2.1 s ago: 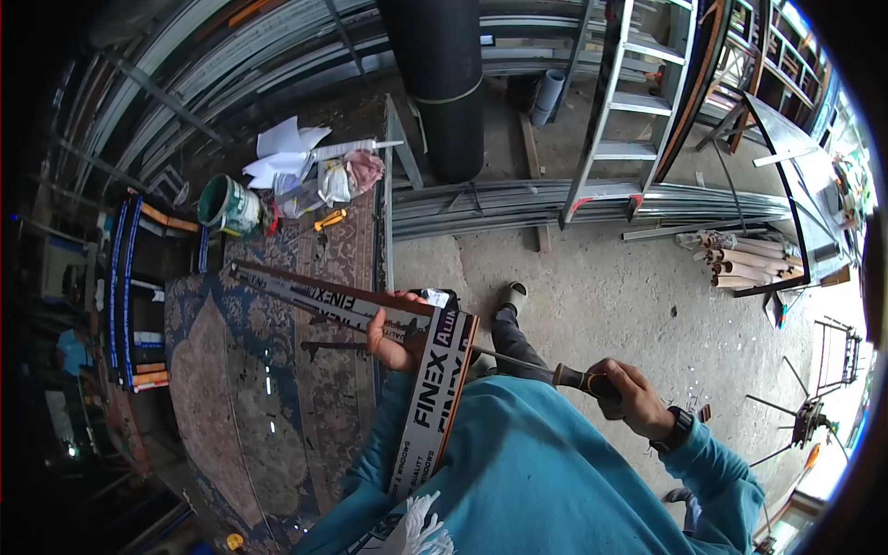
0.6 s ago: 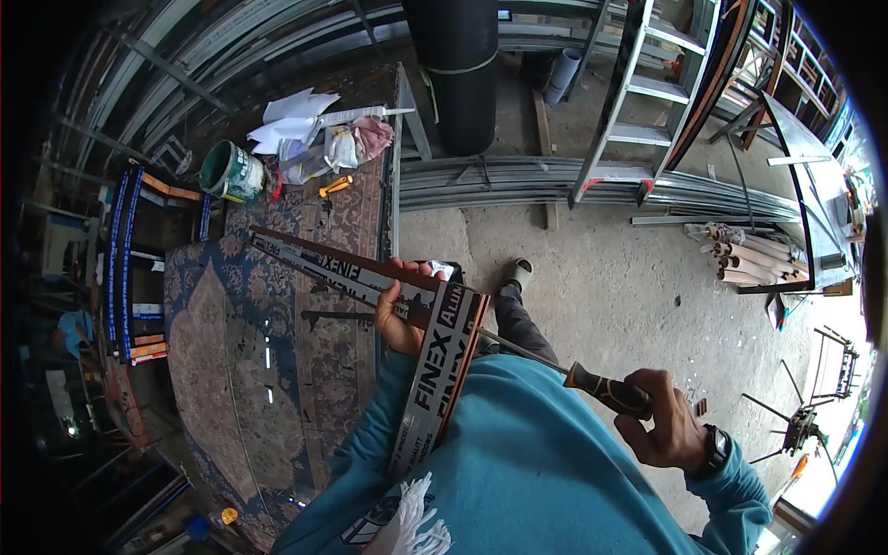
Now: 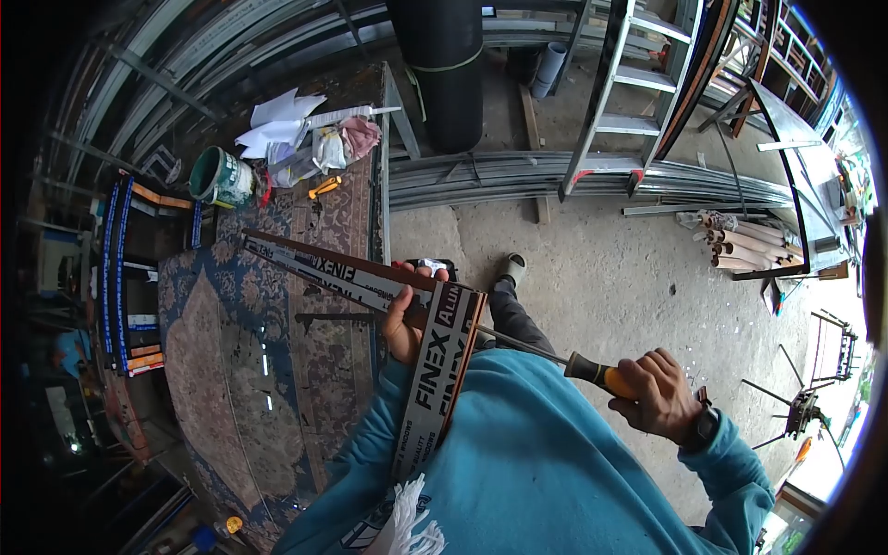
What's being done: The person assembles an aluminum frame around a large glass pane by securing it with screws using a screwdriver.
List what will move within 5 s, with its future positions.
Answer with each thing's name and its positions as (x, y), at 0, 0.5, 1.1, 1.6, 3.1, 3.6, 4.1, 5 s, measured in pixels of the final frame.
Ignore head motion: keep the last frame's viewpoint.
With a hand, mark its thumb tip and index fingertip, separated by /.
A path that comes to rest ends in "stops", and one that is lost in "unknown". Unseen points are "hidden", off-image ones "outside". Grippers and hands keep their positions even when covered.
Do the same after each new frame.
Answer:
FINEX-taped aluminum frame with glass pane: (368, 280) (363, 276) (369, 279) (372, 284) (364, 285) (364, 286) (367, 284) (346, 281)
left hand: (408, 290)/(413, 268) (410, 295)/(415, 270) (416, 300)/(423, 272) (421, 304)/(428, 277) (411, 305)/(424, 278) (414, 301)/(421, 276) (426, 302)/(425, 277) (433, 303)/(430, 279)
right hand: (614, 399)/(623, 370) (606, 388)/(607, 367) (613, 384)/(611, 366) (611, 379)/(604, 379) (593, 390)/(594, 374) (591, 397)/(596, 368) (591, 392)/(592, 366) (593, 398)/(597, 381)

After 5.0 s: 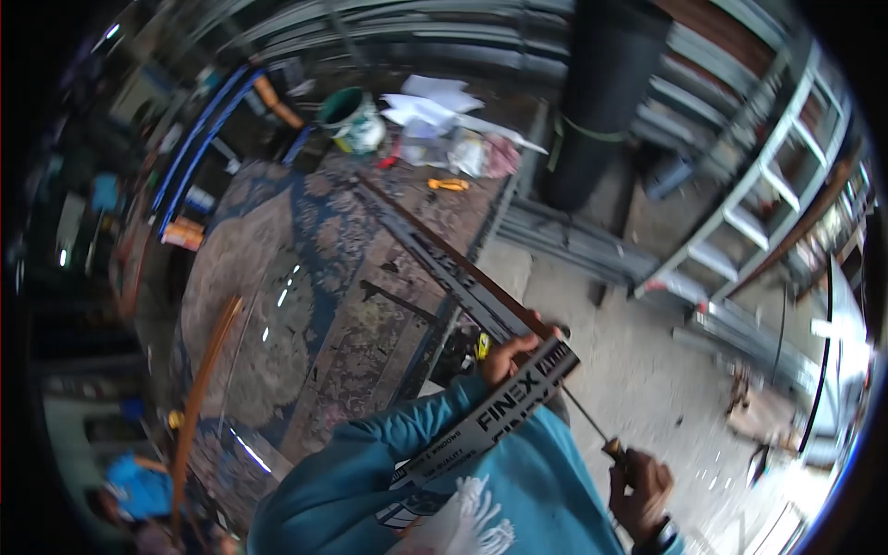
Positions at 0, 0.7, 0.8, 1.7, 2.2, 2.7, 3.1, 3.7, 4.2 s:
black and yellow long screwdriver: (610, 447) (615, 443) (614, 443) (608, 433) (605, 434) (601, 426) (601, 427) (597, 434) (592, 443)
FINEX-taped aluminum frame with glass pane: (465, 283) (445, 266) (447, 266) (437, 275) (436, 282) (434, 280) (438, 280) (427, 268) (416, 257)
left hand: (531, 340)/(537, 319) (541, 333)/(546, 316) (537, 327)/(547, 317) (521, 337)/(520, 309) (516, 341)/(518, 309) (450, 301)/(477, 280) (483, 309)/(479, 280) (481, 314)/(488, 285) (486, 314)/(490, 284)
right hand: (615, 472)/(627, 460) (628, 455)/(622, 456) (630, 457)/(625, 457) (623, 437)/(622, 438) (624, 440)/(619, 443) (619, 453)/(627, 437) (621, 442)/(624, 432) (609, 453)/(617, 443) (612, 450)/(605, 439)

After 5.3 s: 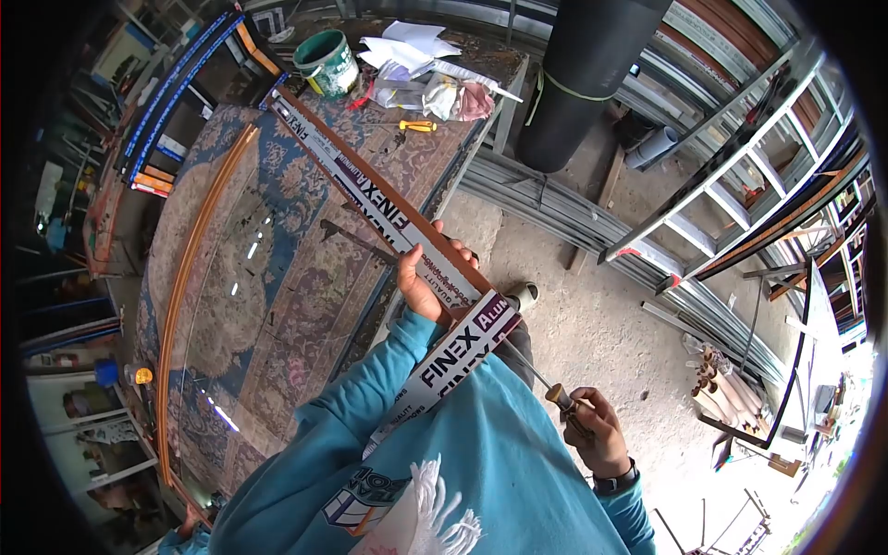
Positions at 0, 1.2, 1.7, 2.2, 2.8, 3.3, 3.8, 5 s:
right hand: (582, 407)/(572, 399) (571, 422)/(573, 419) (580, 414)/(581, 411) (594, 406)/(578, 414) (581, 422)/(591, 408) (577, 420)/(578, 415) (591, 412)/(576, 414) (589, 407)/(575, 407)

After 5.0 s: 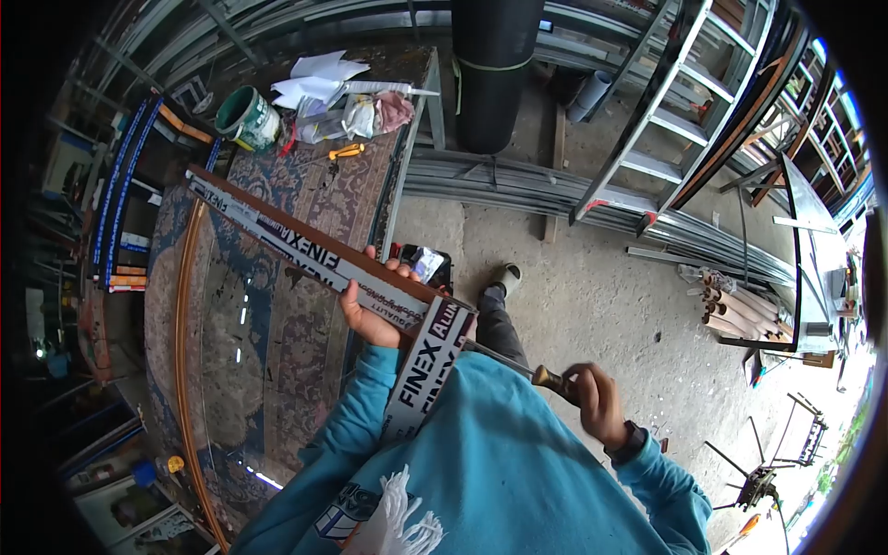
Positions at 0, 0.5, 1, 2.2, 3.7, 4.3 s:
black and yellow long screwdriver: (541, 376) (537, 382) (547, 385) hidden (544, 323) hidden
FINEX-taped aluminum frame with glass pane: (318, 255) (319, 254) (324, 259) (406, 295) (286, 237) (309, 229)
left hand: (347, 285)/(371, 248) (349, 286)/(371, 249) (347, 284)/(371, 243) (375, 237)/(395, 214) (339, 249)/(370, 243) (353, 242)/(359, 243)
right hand: (575, 379)/(562, 382) (558, 400)/(560, 383) (572, 400)/(575, 384) (550, 394)/(561, 374) (555, 333)/(553, 327) (369, 223)/(357, 217)

